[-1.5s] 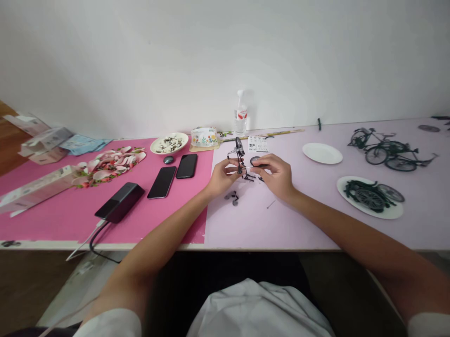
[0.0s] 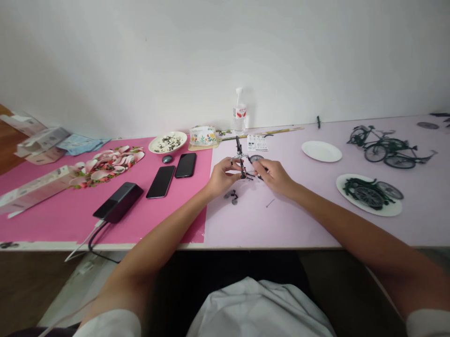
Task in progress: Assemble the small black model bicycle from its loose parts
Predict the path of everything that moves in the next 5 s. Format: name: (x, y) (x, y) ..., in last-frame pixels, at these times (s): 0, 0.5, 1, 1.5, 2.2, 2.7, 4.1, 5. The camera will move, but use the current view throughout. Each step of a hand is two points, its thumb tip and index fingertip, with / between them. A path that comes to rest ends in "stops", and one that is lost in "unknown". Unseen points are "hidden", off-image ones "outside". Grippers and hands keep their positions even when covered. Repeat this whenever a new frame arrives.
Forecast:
left hand: (246, 175)/(242, 172) (245, 173)/(237, 171) (246, 173)/(237, 171) (245, 170)/(236, 166) stops

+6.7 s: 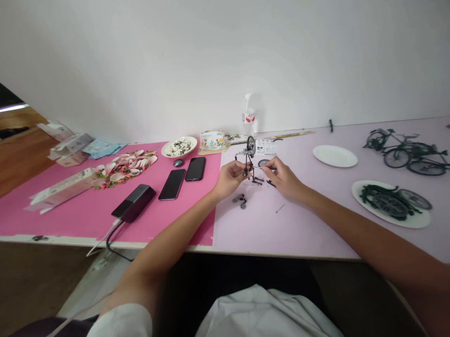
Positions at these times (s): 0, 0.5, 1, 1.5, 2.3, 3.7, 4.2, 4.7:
partly assembled black model bicycle: (249, 157) (249, 159) (252, 160) (251, 157) (250, 156) (256, 169) stops
small thin screwdriver: (267, 168) (266, 169) (267, 170) (265, 168) (272, 176) (284, 160) stops
right hand: (262, 168)/(267, 171) (262, 169)/(266, 171) (264, 165)/(270, 174) (261, 167)/(264, 178) (273, 156)/(270, 168) (265, 161)/(280, 164) stops

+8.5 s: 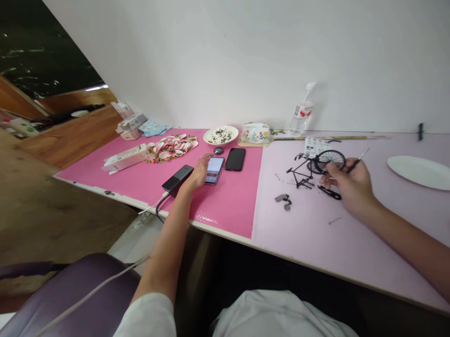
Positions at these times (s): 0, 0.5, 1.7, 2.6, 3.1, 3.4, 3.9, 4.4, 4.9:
partly assembled black model bicycle: (312, 168) (312, 167) (313, 168) (313, 167) (313, 168) (313, 168) (313, 168) (320, 161) (326, 160)
small thin screwdriver: (356, 163) (356, 163) (357, 162) (357, 161) (357, 161) (357, 161) (357, 161) (366, 159) (373, 155)
left hand: (202, 154)/(214, 155) (202, 155)/(215, 156) (220, 173)/(214, 156) (205, 176)/(214, 175) (205, 179)/(216, 178) (204, 179)/(215, 176) (203, 179)/(215, 176) (252, 179)/(257, 172) (317, 176)/(308, 176)
right hand: (324, 167)/(348, 166) (324, 168)/(348, 166) (325, 168)/(349, 166) (326, 169)/(349, 166) (324, 168)/(349, 166) (325, 169)/(349, 166) (326, 169)/(349, 166) (334, 164)/(356, 164) (339, 162)/(362, 162)

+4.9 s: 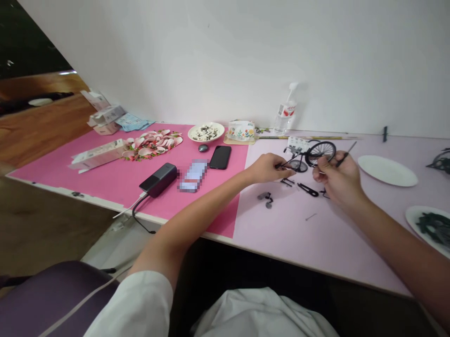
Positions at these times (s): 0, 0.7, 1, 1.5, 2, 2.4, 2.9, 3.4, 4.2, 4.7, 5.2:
partly assembled black model bicycle: (305, 159) (297, 164) (287, 157) (278, 153) (283, 154) (284, 154) (285, 155) (281, 155) (287, 168) (287, 167) (279, 158)
small thin screwdriver: (345, 155) (335, 158) (337, 152) (297, 167) (296, 172) (293, 171) (296, 171) (298, 169) (325, 164) (326, 161) (322, 158)
left hand: (297, 175)/(289, 175) (296, 174)/(293, 179) (290, 166)/(288, 168) (281, 161)/(281, 158) (284, 164)/(283, 160) (284, 165)/(286, 162) (289, 169)/(289, 162) (286, 166)/(284, 164) (297, 173)/(287, 173) (295, 183)/(289, 172) (279, 168)/(284, 165)
right hand: (315, 161)/(336, 161) (309, 161)/(326, 164) (336, 151)/(322, 164) (296, 168)/(286, 164) (291, 171)/(282, 168) (292, 170)/(285, 176) (294, 168)/(289, 179) (301, 164)/(298, 179) (309, 159)/(319, 167) (308, 161)/(319, 167) (329, 157)/(317, 166)

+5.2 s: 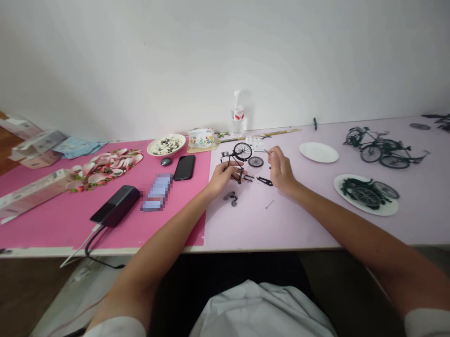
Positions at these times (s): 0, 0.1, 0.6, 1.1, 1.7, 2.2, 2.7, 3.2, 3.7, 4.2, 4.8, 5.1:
small thin screwdriver: (268, 154) (262, 156) (260, 163) (258, 167) stops
left hand: (238, 169)/(242, 165) (236, 168)/(242, 164) (237, 166)/(240, 162) (240, 169)/(243, 165) (242, 171)/(245, 167) (244, 174)/(247, 170) stops
right hand: (271, 152)/(267, 161) (264, 155)/(263, 160) (253, 162)/(251, 162) (249, 166)/(249, 165) (249, 168)/(249, 169) (256, 168)/(245, 169) (248, 169)/(243, 163) (252, 168)/(242, 167) (255, 165)/(245, 168) (254, 165)/(247, 162) (251, 168)/(248, 168) (249, 168)/(249, 168)

